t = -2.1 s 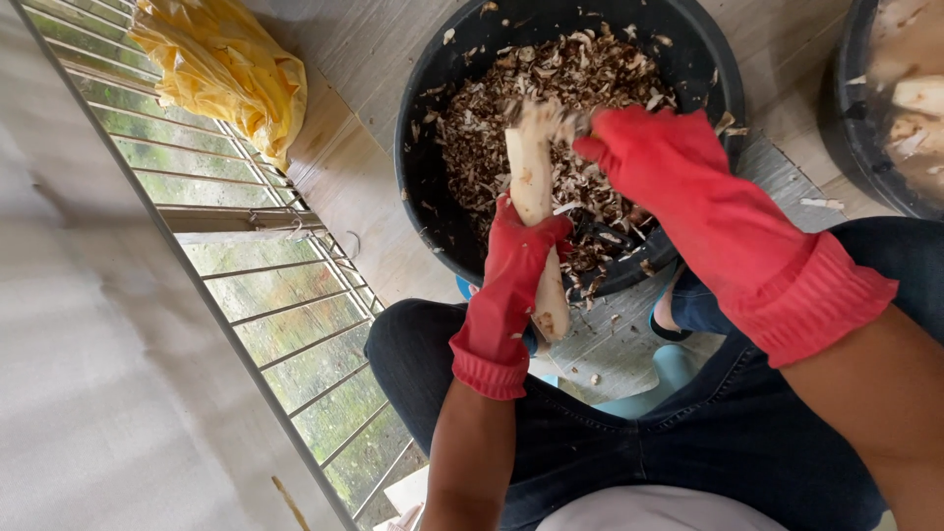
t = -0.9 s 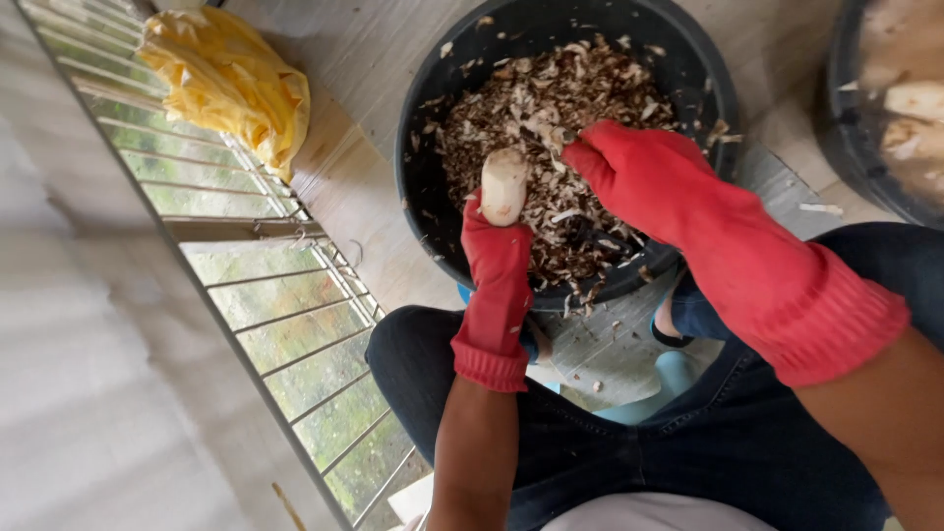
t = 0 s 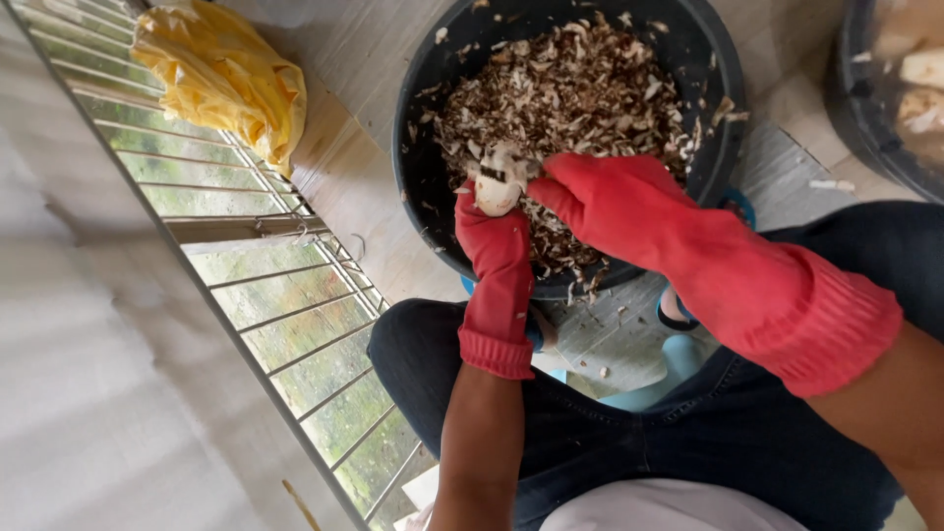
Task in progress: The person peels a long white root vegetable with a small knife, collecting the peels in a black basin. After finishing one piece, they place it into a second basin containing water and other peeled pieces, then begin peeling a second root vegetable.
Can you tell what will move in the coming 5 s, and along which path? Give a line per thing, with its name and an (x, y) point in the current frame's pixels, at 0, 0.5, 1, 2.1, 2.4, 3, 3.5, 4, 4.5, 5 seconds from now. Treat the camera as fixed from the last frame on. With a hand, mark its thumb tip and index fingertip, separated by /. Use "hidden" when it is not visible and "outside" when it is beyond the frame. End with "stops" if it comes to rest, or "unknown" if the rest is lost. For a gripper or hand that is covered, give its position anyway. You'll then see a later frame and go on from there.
peeled white cassava root: (497, 192) (503, 186) (516, 193) (519, 237) (512, 235) (505, 235) (483, 216) (491, 216) (492, 196) (556, 219)
yellow-handled peeler knife: (525, 170) (551, 133) (526, 168) (537, 132) (541, 121) (528, 146) (507, 258) (504, 228) (506, 210) (599, 74)
left hand: (475, 197)/(471, 177) (540, 212)/(504, 182) (550, 225)/(524, 194) (527, 231)/(532, 197) (496, 191)/(536, 195) (472, 188)/(521, 209) (467, 238)/(456, 260) (456, 245)/(444, 265) (476, 215)/(465, 229) (525, 186)/(513, 190)
right hand: (535, 176)/(554, 187) (542, 156)/(569, 163) (541, 180)/(558, 185) (547, 144)/(567, 164) (553, 140)/(572, 160) (546, 163)/(560, 149) (529, 247)/(563, 255) (520, 205)/(551, 221) (528, 223)/(551, 232) (586, 104)/(613, 136)

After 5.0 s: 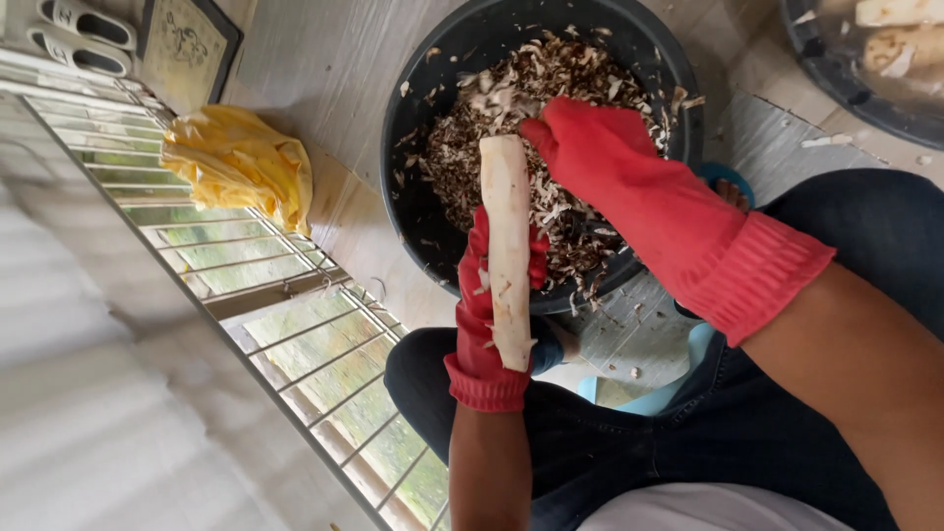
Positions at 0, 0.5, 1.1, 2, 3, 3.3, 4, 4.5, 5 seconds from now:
peeled white cassava root: (509, 251) (800, 56) outside outside hidden hidden hidden hidden hidden
yellow-handled peeler knife: (525, 109) (530, 122) (541, 33) (507, 79) (605, 49) (688, 41) (608, 62) (607, 60) (577, 81)
brown unpeeled cassava root: hidden hidden hidden hidden (592, 173) (592, 173) (607, 166) (501, 145) (548, 177)
left hand: (507, 209)/(499, 214) (661, 197)/(651, 183) (801, 81)/(795, 75) (543, 236)/(508, 227) (511, 211)/(485, 206) (518, 179)/(504, 159) (640, 203)/(652, 192) (501, 177)/(483, 155) (526, 215)/(522, 228)
right hand: (519, 139)/(555, 161) (560, 139)/(568, 187) (590, 78)/(579, 126) (538, 117)/(580, 137) (606, 81)/(619, 49) (663, 74)/(683, 58) (604, 90)/(611, 54) (594, 84)/(614, 45) (566, 100)/(596, 88)

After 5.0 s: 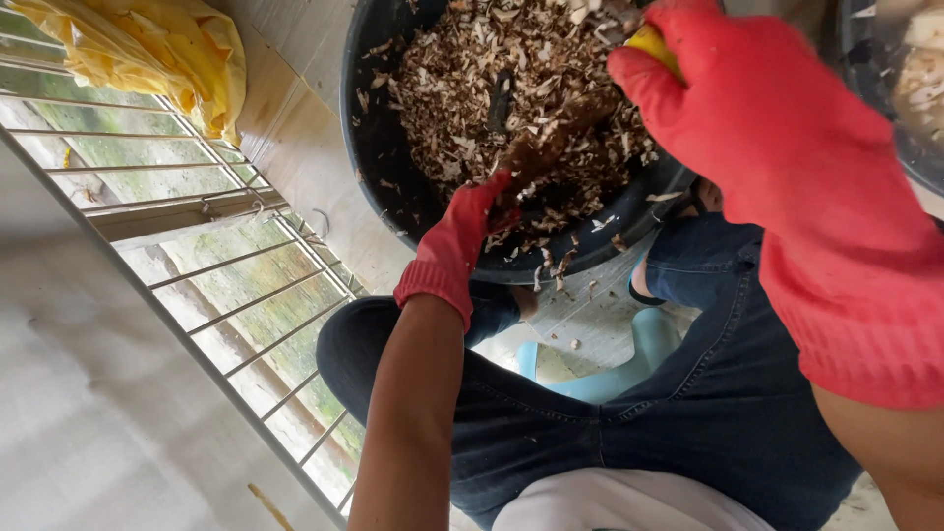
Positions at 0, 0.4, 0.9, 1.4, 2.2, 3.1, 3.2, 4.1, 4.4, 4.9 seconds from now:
yellow-handled peeler knife: (634, 32) (626, 13) (570, 58) (489, 123) (509, 204) (499, 137) (494, 140) (509, 87) (492, 173) (495, 121)
brown unpeeled cassava root: (552, 140) (515, 115) (435, 142) (410, 143) (428, 250) (393, 134) (389, 132) (418, 190) (400, 176) (403, 208)
left hand: (511, 174)/(500, 184) (502, 176)/(514, 178) (445, 200)/(444, 204) (466, 223)/(436, 203) (404, 105)/(445, 92) (510, 153)/(485, 114) (503, 153)/(479, 118) (514, 210)/(500, 147) (494, 222)/(489, 164) (476, 259)/(491, 169)
right hand: (617, 57)/(652, 47) (609, 44)/(641, 31) (526, 93)/(549, 111) (480, 135)/(496, 145) (470, 277)/(504, 255) (525, 163)/(529, 118) (523, 167)/(529, 126) (520, 128)/(550, 128) (511, 191)/(529, 167) (505, 150)/(533, 133)

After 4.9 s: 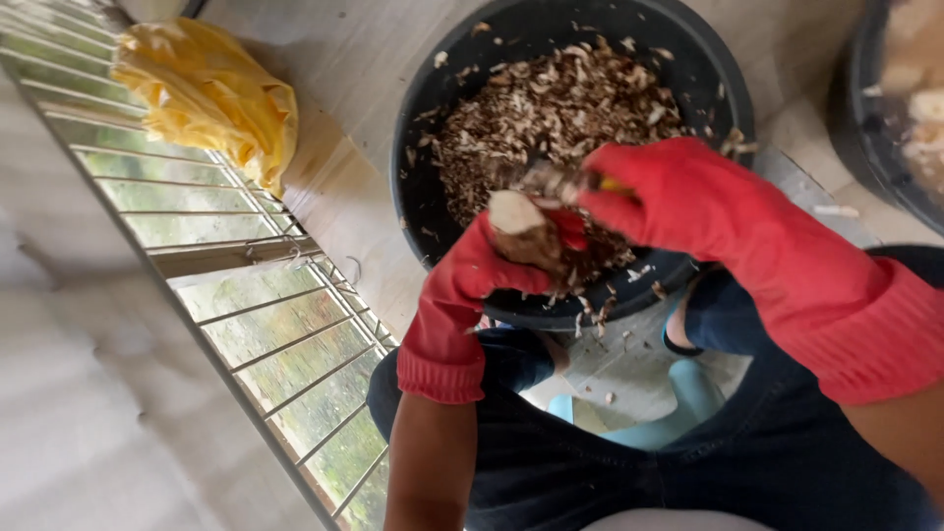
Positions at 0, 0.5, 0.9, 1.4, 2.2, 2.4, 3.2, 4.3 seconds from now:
yellow-handled peeler knife: (572, 180) (541, 261) (572, 174) (616, 149) (618, 157) (646, 118) (583, 163) (657, 143)
brown unpeeled cassava root: (531, 239) (567, 307) (552, 303) (548, 251) (479, 226) (489, 201) (494, 193) (631, 232)
left hand: (551, 300)/(568, 221) (522, 271)/(544, 253) (554, 265)/(573, 246) (553, 301)/(579, 249) (408, 208)/(400, 128) (455, 172)/(425, 169) (490, 210)/(451, 183) (591, 267)/(602, 234)
right hand: (582, 205)/(605, 192) (568, 270)/(601, 247) (591, 217)/(611, 209) (622, 171)/(662, 171) (610, 169)/(594, 192) (621, 148)/(610, 159) (598, 192)/(613, 166) (614, 162)/(635, 138)

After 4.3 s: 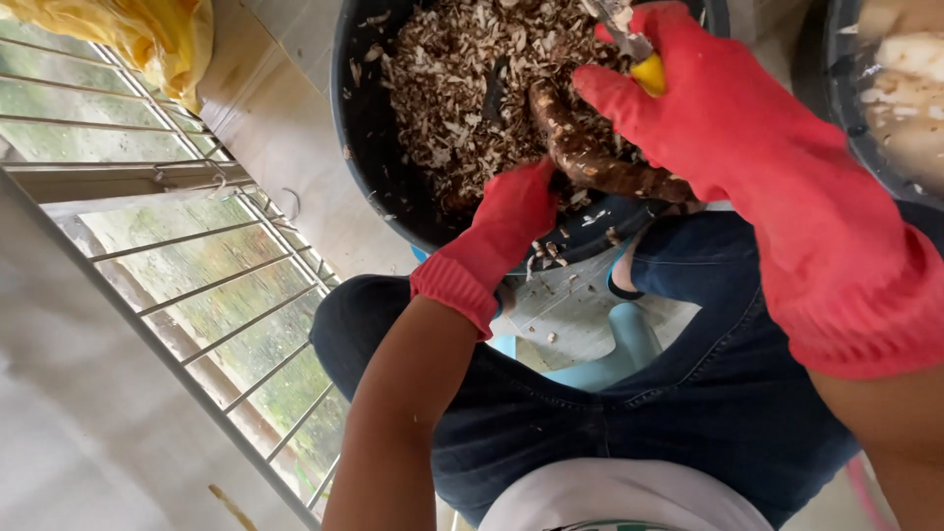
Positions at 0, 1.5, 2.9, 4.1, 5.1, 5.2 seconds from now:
yellow-handled peeler knife: (634, 47) (507, 124) (510, 122) (592, 35) (553, 110) (561, 81)
brown unpeeled cassava root: (590, 162) (475, 111) (471, 126) (466, 128) (431, 82) (444, 103)
left hand: (545, 199)/(560, 163) (498, 106)/(515, 102) (517, 142)/(496, 142) (498, 180)/(516, 108) (452, 37)/(434, 9) (411, 39)/(446, 19)
right hand: (583, 69)/(608, 41) (544, 149)/(571, 131) (532, 147)/(563, 136) (574, 77)/(604, 90) (537, 130)/(542, 147) (538, 110)/(540, 131)

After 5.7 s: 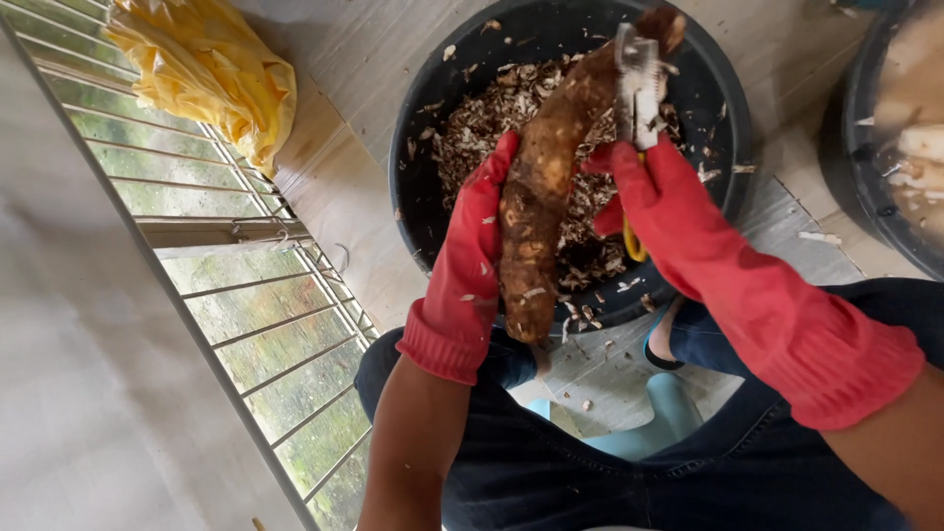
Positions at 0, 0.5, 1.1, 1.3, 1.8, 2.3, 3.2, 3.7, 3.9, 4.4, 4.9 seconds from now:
yellow-handled peeler knife: (639, 130) (633, 144) (580, 163) (577, 162) (571, 163) (569, 174) (580, 190) (570, 141) (599, 125) (534, 204) (524, 220)
brown unpeeled cassava root: (549, 159) (577, 190) (553, 128) (545, 129) (545, 158) (555, 167) (571, 182) (524, 200) (513, 182) (517, 219) (522, 223)
left hand: (532, 137)/(551, 150) (572, 170)/(554, 168) (567, 199)/(532, 150) (562, 201)/(531, 153) (563, 215)/(521, 163) (581, 222)/(550, 175) (598, 236)/(568, 179) (492, 144)/(534, 133) (479, 136)/(519, 121) (483, 178)/(517, 174) (473, 170)/(521, 168)
right hand: (608, 152)/(600, 160) (586, 158)/(595, 171) (587, 186)/(605, 185) (580, 184)/(603, 180) (576, 189)/(597, 181) (578, 194)/(597, 184) (584, 207)/(598, 203) (585, 163)/(594, 175) (605, 152)/(615, 181) (560, 221)/(573, 214) (548, 235)/(583, 235)

